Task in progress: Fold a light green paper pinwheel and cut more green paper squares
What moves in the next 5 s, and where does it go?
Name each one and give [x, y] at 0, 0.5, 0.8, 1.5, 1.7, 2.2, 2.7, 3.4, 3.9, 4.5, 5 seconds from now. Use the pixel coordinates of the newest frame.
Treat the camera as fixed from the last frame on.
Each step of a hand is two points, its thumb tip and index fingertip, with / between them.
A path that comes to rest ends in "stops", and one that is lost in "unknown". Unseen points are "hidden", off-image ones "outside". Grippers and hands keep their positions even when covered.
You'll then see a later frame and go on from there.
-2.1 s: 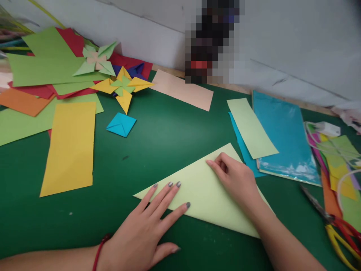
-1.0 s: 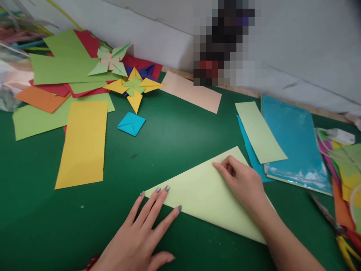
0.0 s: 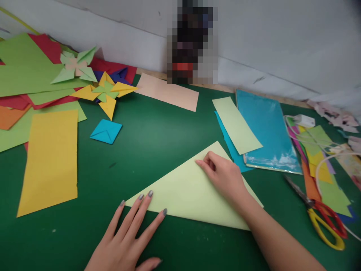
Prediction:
right hand: [200, 161]/[210, 169] [200, 161]/[210, 169] [199, 161]/[209, 168] [199, 160]/[208, 166] [199, 160]/[208, 166] [198, 159]/[205, 164] [198, 159]/[203, 162] [198, 159]/[203, 161] [199, 159]/[204, 163] stops

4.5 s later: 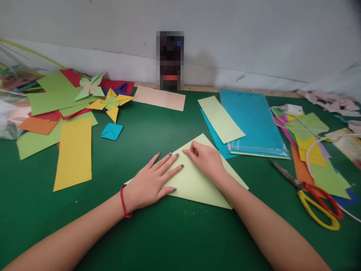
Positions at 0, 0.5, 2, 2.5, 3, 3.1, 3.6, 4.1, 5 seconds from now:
folded light green paper sheet: [191, 174] [191, 174] [191, 174] [191, 174] [192, 177] [192, 175] [188, 176] [185, 170] [185, 150]
left hand: [176, 191]/[183, 167] [186, 202]/[192, 178] [157, 187]/[163, 168] [159, 195]/[162, 170] [153, 192]/[154, 186] [152, 192]/[154, 189] [153, 195]/[159, 184] [146, 183]/[150, 170] [162, 165]/[169, 168]
right hand: [186, 150]/[193, 154] [186, 150]/[193, 155] [185, 171]/[195, 155] [216, 170]/[224, 159] [260, 181]/[248, 166] [265, 182]/[249, 166] [241, 176]/[227, 167] [226, 176]/[223, 170] [231, 175]/[224, 164]

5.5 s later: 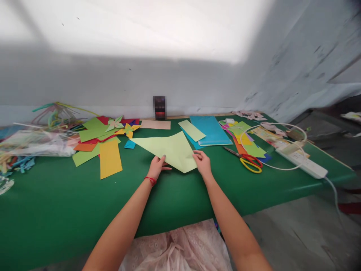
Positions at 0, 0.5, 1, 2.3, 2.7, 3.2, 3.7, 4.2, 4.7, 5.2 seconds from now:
folded light green paper sheet: [172, 151] [171, 155] [171, 154] [168, 151] [172, 154] [173, 156] [172, 157] [172, 156] [171, 151] [181, 151]
red and yellow handled scissors: [243, 158] [243, 158] [242, 156] [192, 142] [196, 141] [197, 142] [195, 143] [195, 143] [215, 141] [206, 141]
left hand: [166, 155]/[166, 155] [166, 159]/[165, 157] [166, 159]/[165, 154] [160, 158]/[158, 154] [150, 151]/[149, 148] [129, 146]/[136, 145] [137, 146]/[142, 150] [136, 146]/[143, 148] [140, 150]/[139, 151] [150, 154]/[149, 151]
right hand: [194, 154]/[194, 152] [214, 153]/[211, 151] [248, 160]/[249, 157] [182, 148]/[183, 145] [187, 148]/[185, 143] [187, 149]/[184, 145] [187, 149]/[183, 144] [186, 149]/[183, 144] [209, 137]/[206, 142] [197, 140]/[196, 143]

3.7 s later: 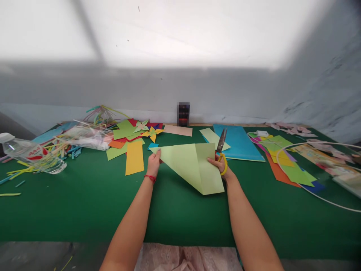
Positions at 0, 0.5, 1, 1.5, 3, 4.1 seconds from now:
folded light green paper sheet: [193, 164] [192, 164] [191, 157] [202, 159] stops
red and yellow handled scissors: [219, 154] [219, 153] [243, 155] [232, 153] [235, 166] [218, 158]
left hand: [160, 149]/[163, 153] [159, 148]/[165, 151] [162, 153]/[160, 153] [171, 158]/[170, 155] [185, 172]/[184, 161] [190, 173]/[181, 163]
right hand: [209, 159]/[205, 153] [208, 159]/[205, 153] [236, 148]/[231, 154] [222, 150]/[220, 153] [223, 165]/[224, 168] [210, 155]/[207, 156]

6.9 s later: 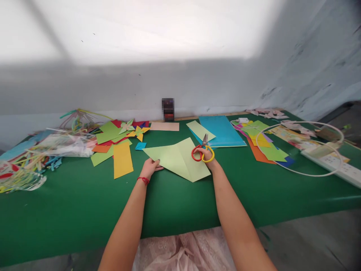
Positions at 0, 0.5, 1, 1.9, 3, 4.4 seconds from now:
folded light green paper sheet: [181, 158] [177, 155] [174, 152] [174, 152] [154, 109] [134, 97]
red and yellow handled scissors: [204, 148] [201, 149] [200, 148] [202, 148] [185, 144] [184, 147]
left hand: [161, 159]/[160, 158] [170, 164]/[170, 160] [167, 159]/[168, 160] [171, 163]/[170, 163] [155, 123]/[154, 126] [144, 116]/[144, 117]
right hand: [197, 148]/[196, 151] [194, 147]/[192, 147] [194, 147]/[190, 146] [195, 146]/[191, 145] [180, 145]/[180, 140] [185, 145]/[175, 150]

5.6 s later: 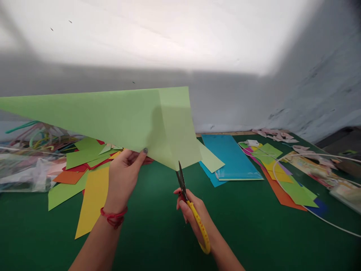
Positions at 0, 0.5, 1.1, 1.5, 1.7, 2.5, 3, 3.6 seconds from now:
folded light green paper sheet: [135, 122] [142, 125] [144, 126] stops
left hand: [148, 151]/[146, 156] [154, 155]/[154, 155] [156, 155]/[156, 156] stops
right hand: [178, 199]/[174, 195] [180, 196]/[176, 195] [182, 196]/[177, 195] [181, 195]/[177, 196] [182, 196]/[178, 196] [182, 197]/[179, 198] [181, 197]/[181, 199] [180, 198]/[182, 203]

